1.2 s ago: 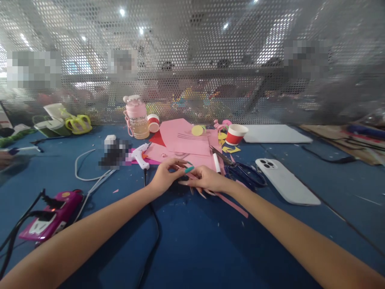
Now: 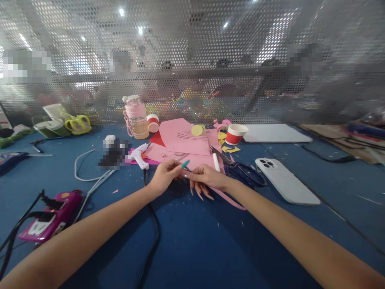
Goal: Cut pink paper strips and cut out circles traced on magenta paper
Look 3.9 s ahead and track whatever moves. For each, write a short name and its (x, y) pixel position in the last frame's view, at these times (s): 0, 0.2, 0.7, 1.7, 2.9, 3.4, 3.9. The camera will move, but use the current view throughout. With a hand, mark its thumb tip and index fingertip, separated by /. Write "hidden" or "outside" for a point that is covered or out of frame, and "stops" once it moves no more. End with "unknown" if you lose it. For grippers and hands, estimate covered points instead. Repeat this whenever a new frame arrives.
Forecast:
long pink paper strip: (219, 192) (219, 192) (219, 191) (223, 206) (203, 216) (199, 218) (186, 218)
left hand: (186, 165)/(184, 168) (186, 171)/(185, 171) (185, 169)/(182, 171) (194, 182)/(186, 163) (183, 160)/(179, 171) (182, 162)/(180, 173) (180, 160)/(174, 172)
right hand: (185, 175)/(192, 188) (184, 176)/(193, 189) (185, 177)/(194, 188) (182, 176)/(191, 181) (181, 167)/(189, 179) (182, 168)/(189, 179) (180, 173)/(187, 174)

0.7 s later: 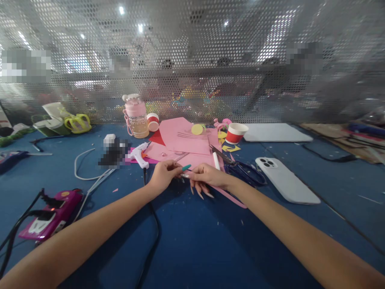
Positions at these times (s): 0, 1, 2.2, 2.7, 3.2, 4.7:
long pink paper strip: (219, 190) (223, 205) (202, 214) (199, 216) (186, 216) (198, 167)
left hand: (185, 168)/(182, 170) (193, 181)/(186, 162) (183, 159)/(179, 170) (182, 161)/(180, 172) (180, 159)/(174, 171) (188, 169)/(186, 164)
right hand: (185, 176)/(194, 187) (182, 175)/(191, 180) (181, 166)/(189, 178) (182, 167)/(188, 178) (180, 172)/(187, 173) (184, 178)/(189, 186)

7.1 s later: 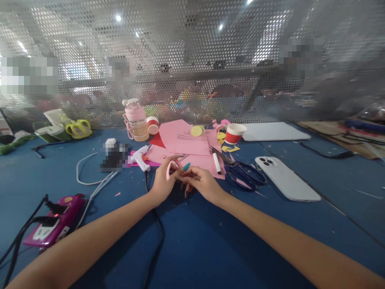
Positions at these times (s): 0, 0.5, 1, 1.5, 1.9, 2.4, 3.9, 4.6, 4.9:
long pink paper strip: (170, 166) (166, 161) (163, 169) (169, 148) (170, 150) (168, 155) (160, 159) stops
left hand: (185, 168)/(181, 160) (187, 168)/(181, 162) (191, 170)/(184, 169) (189, 168)/(183, 165) (189, 169)/(182, 160) (188, 170)/(180, 160) (184, 165)/(180, 166) (184, 162)/(182, 172) (182, 164)/(180, 173)
right hand: (180, 177)/(183, 178) (180, 175)/(186, 180) (181, 182)/(187, 180) (179, 181)/(181, 179) (182, 177)/(185, 176) (182, 179)/(189, 179) (182, 168)/(181, 179) (184, 169)/(184, 182) (185, 174)/(185, 184)

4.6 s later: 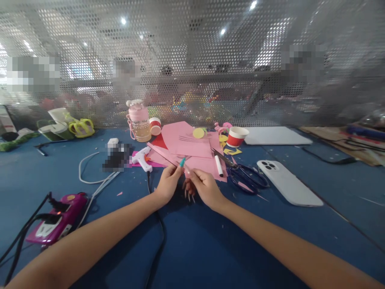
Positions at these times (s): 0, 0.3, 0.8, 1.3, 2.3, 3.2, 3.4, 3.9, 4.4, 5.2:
long pink paper strip: (166, 157) (164, 158) (163, 158) (178, 157) (174, 156) (178, 158) (181, 163) (187, 167) (182, 167) (170, 159)
left hand: (187, 163)/(185, 173) (186, 165)/(183, 173) (187, 166)/(183, 175) (194, 172)/(186, 180) (190, 171)/(184, 180) (192, 171)/(186, 178) (192, 172)/(186, 179) (193, 176)/(193, 180) (197, 174)/(191, 180) (190, 167)/(187, 176)
right hand: (187, 170)/(187, 183) (188, 175)/(188, 185) (189, 179)/(190, 188) (191, 184)/(190, 190) (187, 183)/(191, 185) (186, 182)/(197, 179) (185, 183)/(197, 178) (189, 181)/(197, 175) (192, 175)/(198, 180) (195, 168)/(196, 180)

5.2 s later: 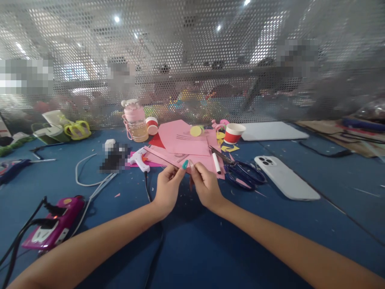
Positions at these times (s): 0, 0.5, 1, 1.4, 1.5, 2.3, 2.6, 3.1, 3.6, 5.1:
long pink paper strip: (166, 159) (165, 160) (169, 161) (166, 157) (164, 158) (166, 160) (162, 166) (161, 169) (165, 178) (167, 174)
left hand: (187, 166)/(184, 176) (186, 167)/(186, 175) (185, 162)/(183, 168) (186, 163)/(184, 175) (185, 164)/(185, 174) (190, 164)/(185, 176) (191, 166)/(188, 180) (188, 166)/(184, 175) stops
right hand: (191, 167)/(193, 179) (193, 166)/(192, 172) (194, 165)/(196, 173) (190, 166)/(192, 175) (191, 167)/(193, 176) (190, 167)/(189, 176) (187, 167)/(187, 177) (184, 167)/(187, 176) (188, 170)/(192, 185) (184, 173)/(190, 185)

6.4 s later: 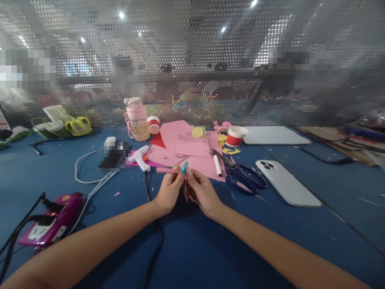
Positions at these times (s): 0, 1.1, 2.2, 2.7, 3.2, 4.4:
long pink paper strip: (170, 170) (172, 176) (172, 172) (180, 165) (174, 177) (176, 173)
right hand: (186, 172)/(185, 182) (190, 172)/(191, 185) stops

